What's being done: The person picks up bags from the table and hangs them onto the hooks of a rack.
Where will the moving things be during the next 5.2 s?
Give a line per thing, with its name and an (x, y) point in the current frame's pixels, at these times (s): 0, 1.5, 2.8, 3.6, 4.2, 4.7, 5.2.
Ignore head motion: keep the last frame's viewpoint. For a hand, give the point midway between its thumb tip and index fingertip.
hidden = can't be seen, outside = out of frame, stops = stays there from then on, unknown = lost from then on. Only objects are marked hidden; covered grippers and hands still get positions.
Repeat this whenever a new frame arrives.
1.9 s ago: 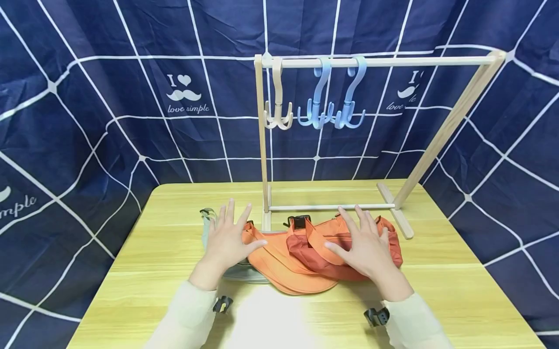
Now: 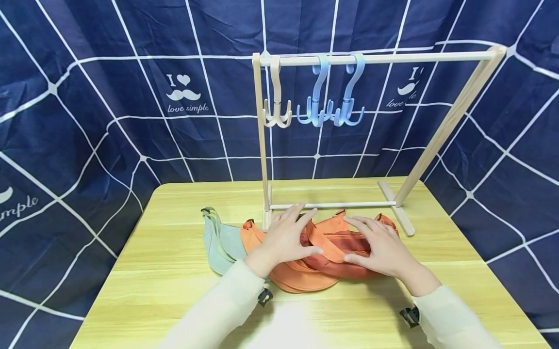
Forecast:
dark red waist bag: (341, 256) (341, 256) (345, 255) (352, 256) stops
left hand: (328, 230) (359, 252) (358, 251) (358, 230) (358, 211) (360, 192) (362, 171)
right hand: (354, 239) (372, 260) (379, 255) (382, 233) (382, 213) (386, 194) (387, 171)

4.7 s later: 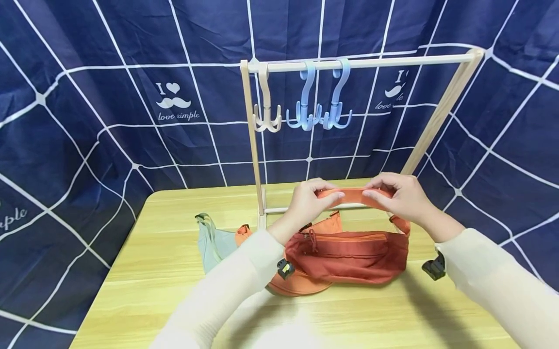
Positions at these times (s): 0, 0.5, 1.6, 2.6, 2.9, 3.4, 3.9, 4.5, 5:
dark red waist bag: (348, 257) (348, 255) (357, 230) (355, 207) (352, 197) (351, 199) (353, 202) stops
left hand: (351, 193) (351, 172) (357, 134) (354, 114) (354, 110) (352, 112) (353, 118) (352, 126) (354, 132)
right hand: (377, 194) (376, 172) (379, 123) (370, 97) (367, 94) (362, 95) (363, 102) (364, 106) (370, 112)

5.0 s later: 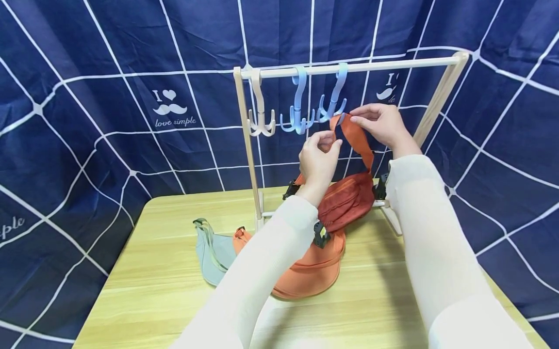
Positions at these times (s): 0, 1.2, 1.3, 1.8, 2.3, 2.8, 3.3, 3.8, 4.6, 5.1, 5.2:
dark red waist bag: (344, 203) (333, 209) stops
orange crescent bag: (307, 267) (307, 267) (307, 267) (307, 267) (307, 267) (307, 267) (307, 267) (307, 267) (293, 265) stops
left hand: (346, 134) (348, 159) (347, 162) (333, 180) (317, 198) (312, 222) (314, 244) (313, 257) (311, 267) stops
right hand: (362, 115) (371, 135) (370, 139) (356, 163) (345, 189) (334, 217) (327, 246) (329, 260) (326, 267) stops

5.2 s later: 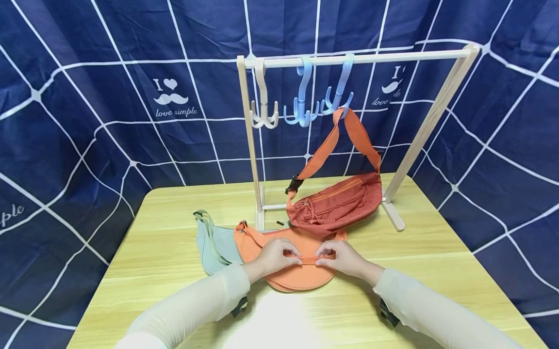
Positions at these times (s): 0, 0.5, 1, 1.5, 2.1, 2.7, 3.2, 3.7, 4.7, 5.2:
orange crescent bag: (295, 260) (293, 266) (294, 268) (293, 273) (297, 281) (292, 281) (293, 274) (298, 256) (307, 226) (307, 222)
left hand: (310, 262) (309, 260) (306, 257) (303, 246) (301, 227) (302, 205) (301, 182) (303, 162) (305, 123) (302, 110)
right hand: (324, 263) (326, 263) (326, 259) (325, 249) (325, 227) (326, 207) (326, 184) (328, 163) (328, 122) (324, 107)

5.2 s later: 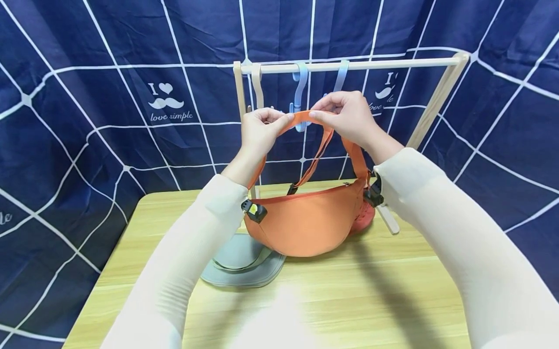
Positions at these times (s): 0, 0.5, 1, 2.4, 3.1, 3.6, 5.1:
orange crescent bag: (305, 224) (307, 220) (306, 220) (310, 227) (309, 240) (306, 240) (305, 238)
left hand: (298, 114) (297, 107) (297, 109) (303, 126) (304, 131) (298, 139) (253, 190)
right hand: (320, 111) (318, 100) (316, 100) (320, 116) (323, 115) (327, 125) (303, 178)

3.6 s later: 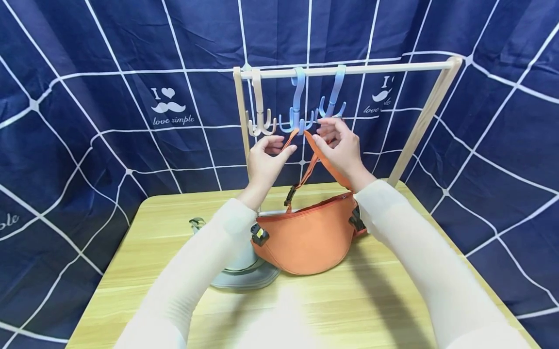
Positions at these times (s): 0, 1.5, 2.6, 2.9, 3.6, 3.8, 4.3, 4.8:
gray-green crescent bag: (243, 267) (243, 267) (243, 267) (243, 267) (243, 267) (243, 267) (243, 267) (223, 259)
left hand: (297, 141) (253, 192) (234, 231) (233, 243) (228, 254) (229, 257) (230, 265) (230, 270)
right hand: (325, 128) (302, 179) (257, 236) (247, 250) (241, 259) (239, 261) (237, 266) (233, 266)

